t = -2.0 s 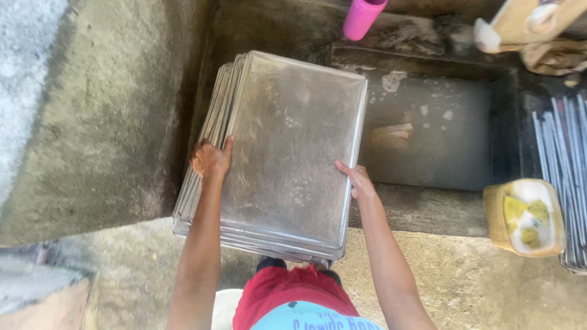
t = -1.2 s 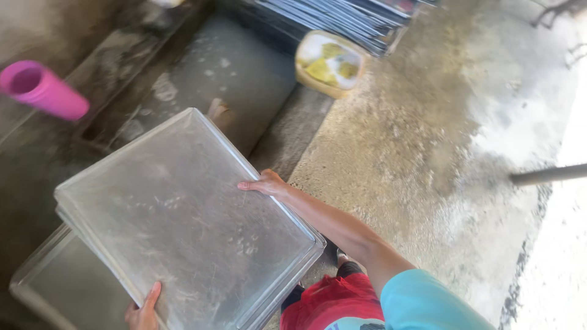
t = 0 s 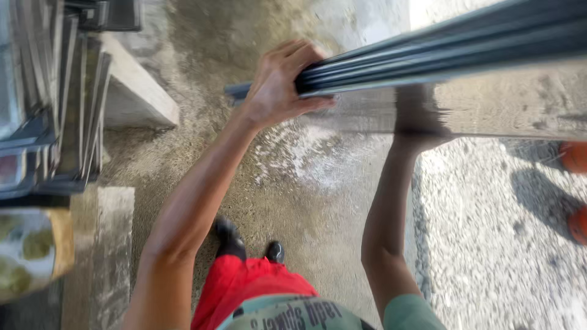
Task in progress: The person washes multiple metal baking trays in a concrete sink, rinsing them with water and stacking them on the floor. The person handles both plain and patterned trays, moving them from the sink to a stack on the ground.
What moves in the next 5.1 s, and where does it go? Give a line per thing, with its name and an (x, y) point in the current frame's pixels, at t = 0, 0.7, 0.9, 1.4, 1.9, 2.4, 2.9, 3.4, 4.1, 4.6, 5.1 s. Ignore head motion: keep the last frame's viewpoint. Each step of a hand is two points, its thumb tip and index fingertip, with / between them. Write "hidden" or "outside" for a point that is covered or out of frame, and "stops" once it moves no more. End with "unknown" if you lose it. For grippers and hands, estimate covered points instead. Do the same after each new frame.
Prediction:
stack of plain metal baking trays: (431, 78) outside outside outside outside outside outside outside outside outside outside
left hand: (336, 105)/(322, 72) outside outside outside outside outside outside outside outside outside outside
right hand: (460, 141)/(448, 101) (473, 9)/outside outside outside outside outside outside outside outside outside outside

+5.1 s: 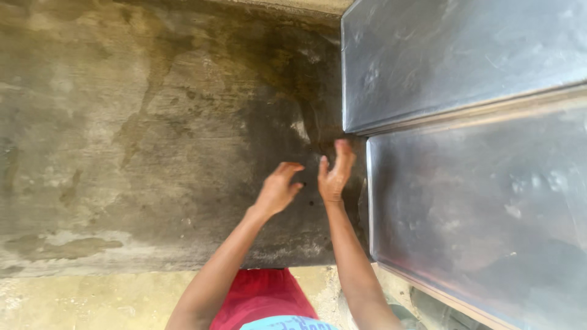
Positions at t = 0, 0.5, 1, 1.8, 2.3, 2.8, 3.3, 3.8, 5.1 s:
left hand: (300, 185)/(302, 167) (99, 323)/(76, 299) outside outside outside outside outside outside outside
right hand: (324, 155)/(338, 141) (86, 294)/(69, 290) outside outside outside outside outside outside outside

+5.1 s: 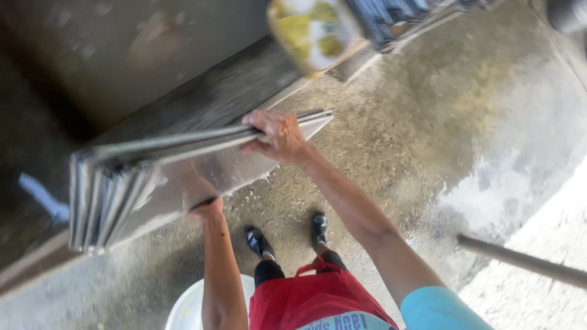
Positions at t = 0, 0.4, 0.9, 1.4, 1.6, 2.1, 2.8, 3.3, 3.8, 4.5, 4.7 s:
stack of plain metal baking trays: (188, 174) (363, 129) outside outside outside outside outside outside outside hidden hidden
left hand: (184, 184)/(180, 171) (311, 130)/(315, 120) (522, 55)/(527, 53) outside outside outside outside outside outside outside outside
right hand: (237, 147)/(244, 127) (449, 126)/(459, 122) outside outside outside outside outside outside outside outside outside

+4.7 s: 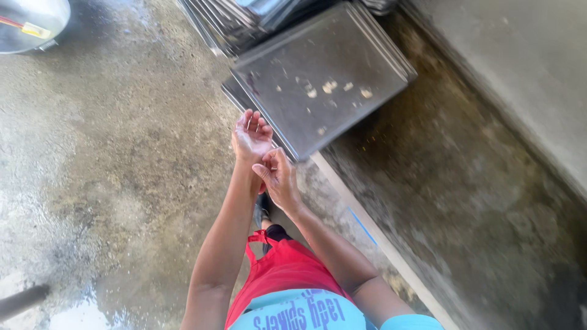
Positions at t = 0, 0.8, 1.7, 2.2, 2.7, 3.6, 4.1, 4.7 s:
left hand: (243, 115)/(248, 112) (99, 7)/(101, 5) outside outside outside outside outside outside
right hand: (255, 165)/(264, 159) outside outside outside outside outside outside outside

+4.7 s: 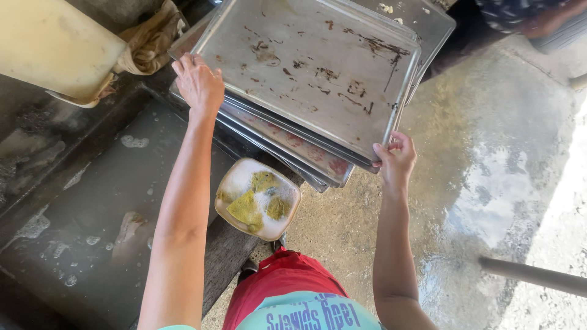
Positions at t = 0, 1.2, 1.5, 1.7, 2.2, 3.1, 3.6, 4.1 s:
metal baking tray with brown streaks: (307, 69) (147, 243) (103, 254) (103, 254) hidden hidden hidden hidden
stack of greasy metal baking trays: (293, 128) (293, 128) (293, 128) (293, 128) (316, 72) (333, 96) (302, 123) (176, 218)
left hand: (221, 73)/(193, 54) (130, 300)/(112, 325) (134, 226)/(110, 217) (185, 133)/(153, 107) (231, 37)/(200, 36) (254, 60)/(222, 73) (165, 138)/(151, 160) (101, 278)/(105, 291)
right hand: (374, 148)/(387, 134) (220, 205)/(211, 189) (215, 196)/(207, 174) (307, 137)/(312, 114) (405, 114)/(405, 120) (428, 124)/(423, 118) (397, 139)/(396, 110) (217, 181)/(213, 166)

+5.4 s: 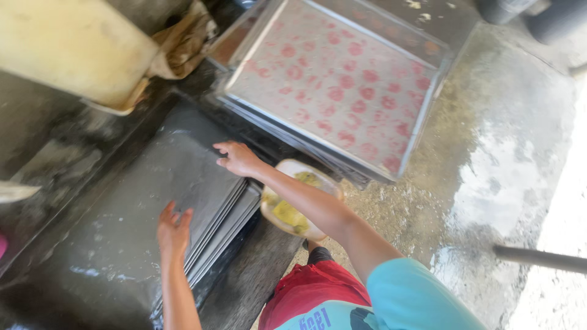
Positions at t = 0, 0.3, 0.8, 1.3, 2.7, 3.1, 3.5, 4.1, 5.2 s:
stack of dark baking trays with dough crumbs: (436, 16) (436, 16) (436, 16) outside (418, 5) (431, 9) (426, 8) (447, 10) outside
left hand: (190, 211)/(172, 202) (332, 154)/(324, 131) (458, 67)/(442, 52) (391, 1)/outside (338, 5)/(333, 8) (316, 8)/(313, 10) (318, 15)/(315, 18) (319, 21)/(314, 20) outside
right hand: (219, 162)/(216, 145) (357, 101)/(356, 84) (428, 59)/(431, 48) (417, 55)/(415, 52) (459, 55)/(455, 55) (478, 56)/(473, 52) (469, 50)/(465, 46) (491, 53)/(486, 51) (450, 28)/(441, 31)

